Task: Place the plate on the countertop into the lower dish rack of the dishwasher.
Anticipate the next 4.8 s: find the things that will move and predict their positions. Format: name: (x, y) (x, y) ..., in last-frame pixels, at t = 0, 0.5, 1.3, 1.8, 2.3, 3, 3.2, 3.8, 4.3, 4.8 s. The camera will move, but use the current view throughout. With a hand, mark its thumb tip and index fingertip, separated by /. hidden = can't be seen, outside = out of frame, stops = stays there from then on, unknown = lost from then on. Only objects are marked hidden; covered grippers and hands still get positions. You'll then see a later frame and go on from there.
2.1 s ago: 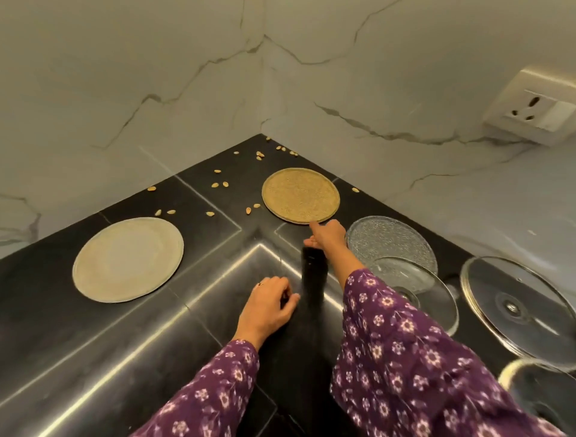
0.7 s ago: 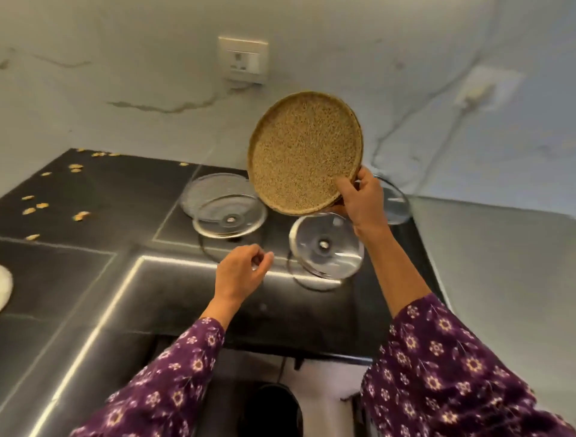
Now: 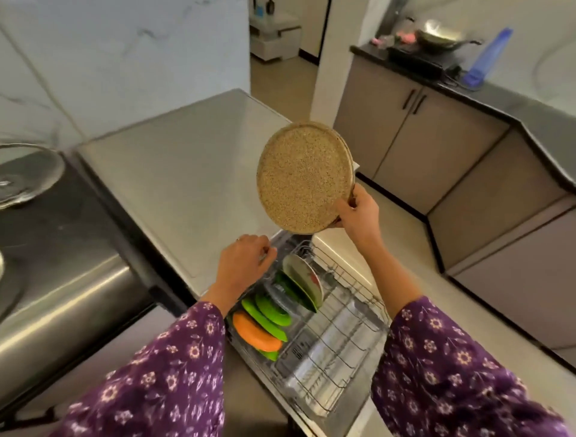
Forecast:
tan speckled plate: (305, 178) (355, 245) (316, 266) (313, 271) (316, 263) stops
left hand: (274, 247)/(265, 254) (318, 217)/(317, 209) (310, 206)/(318, 208) (309, 206)/(318, 208) (309, 207)/(318, 208) (245, 232)/(247, 230) (125, 271)/(122, 268) outside unknown
right hand: (337, 202)/(337, 199) (380, 257)/(380, 260) (329, 259)/(328, 257) (325, 265)/(325, 262) (326, 265)/(328, 262) (279, 239)/(279, 244) (183, 235)/(184, 244) outside unknown

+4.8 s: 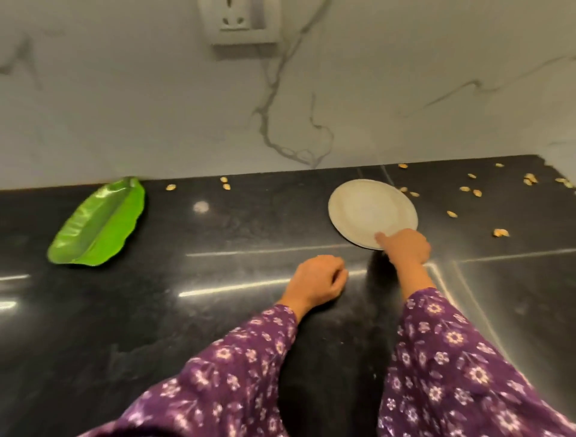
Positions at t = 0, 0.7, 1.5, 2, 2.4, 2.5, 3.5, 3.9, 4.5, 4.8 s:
off-white round plate: (373, 214) (371, 269) hidden hidden hidden hidden hidden hidden hidden hidden
left hand: (343, 271)/(335, 278) (340, 276)/(326, 286) outside unknown
right hand: (379, 231)/(404, 241) (414, 288)/(427, 289) unknown

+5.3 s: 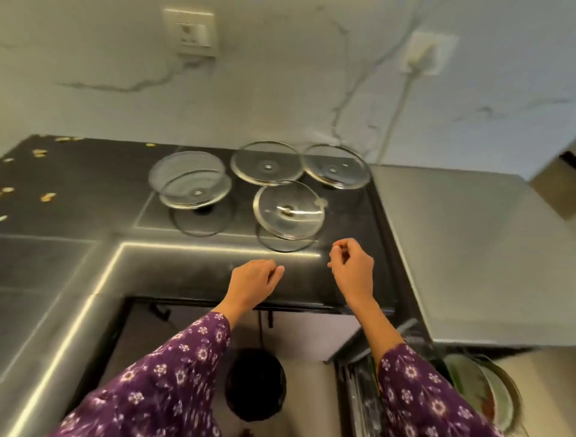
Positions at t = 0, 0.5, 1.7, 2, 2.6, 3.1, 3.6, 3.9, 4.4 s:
dark grey speckled plate: (186, 173) (186, 173) (144, 166) (121, 138) (291, 98) outside outside outside (563, 398)
left hand: (279, 266)/(267, 279) (153, 240)/(146, 255) (160, 218)/(159, 229) (160, 219)/(157, 231) (175, 215)/(167, 230) (471, 286)/(445, 290) outside outside outside
right hand: (336, 248)/(334, 252) (197, 181)/(198, 186) (170, 150)/(167, 151) (156, 129)/(150, 124) (335, 127)/(338, 118) outside outside outside outside

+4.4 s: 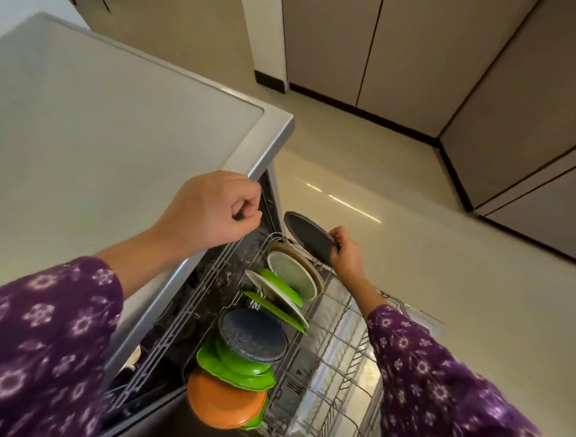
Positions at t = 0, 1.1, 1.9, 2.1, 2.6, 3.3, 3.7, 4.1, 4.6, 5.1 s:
dark grey speckled plate: (311, 238) (295, 245) (297, 248) stops
right hand: (334, 245)/(330, 235) (305, 250)/(306, 248) (304, 253)/(303, 244) (307, 247)/(309, 239) (294, 288)/(293, 276) outside unknown

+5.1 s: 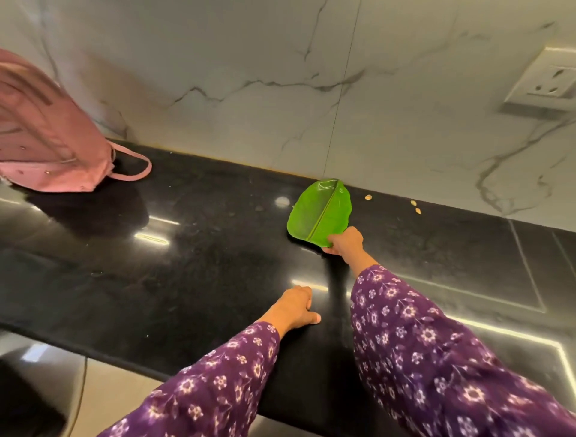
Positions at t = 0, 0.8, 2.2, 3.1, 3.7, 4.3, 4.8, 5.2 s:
green leaf-shaped plate: (320, 213) (496, 351) outside outside outside outside outside outside
left hand: (318, 318)/(307, 307) (337, 325)/(335, 322) outside outside outside outside outside outside
right hand: (332, 240)/(334, 239) (520, 420)/(528, 416) outside outside outside outside outside outside

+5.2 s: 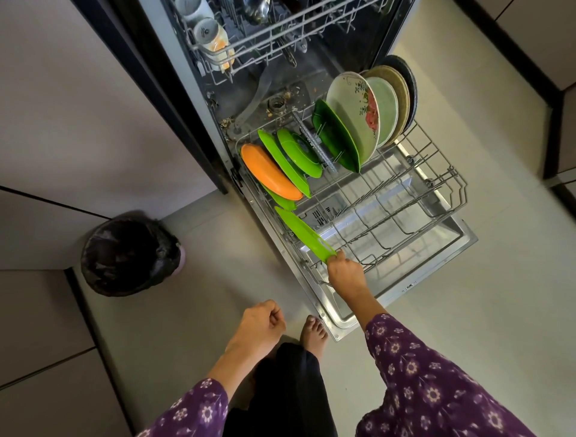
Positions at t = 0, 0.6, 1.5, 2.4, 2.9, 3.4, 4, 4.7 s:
green leaf-shaped plate: (307, 235) (308, 232) (299, 229) (317, 215) (315, 221) (311, 223) (313, 228) (358, 374)
left hand: (279, 317)/(281, 320) (281, 317)/(284, 321) (287, 316)/(289, 320) (296, 304)/(298, 308) (290, 307)/(294, 312) (288, 314)/(291, 317) (299, 309)/(302, 312) (113, 292)/(116, 295)
right hand: (342, 273)/(337, 269) (338, 267)/(334, 262) (329, 261)/(326, 250) (338, 240)/(338, 229) (324, 250)/(331, 238) (323, 251)/(328, 237) (314, 254)/(336, 234) (206, 187)/(240, 170)

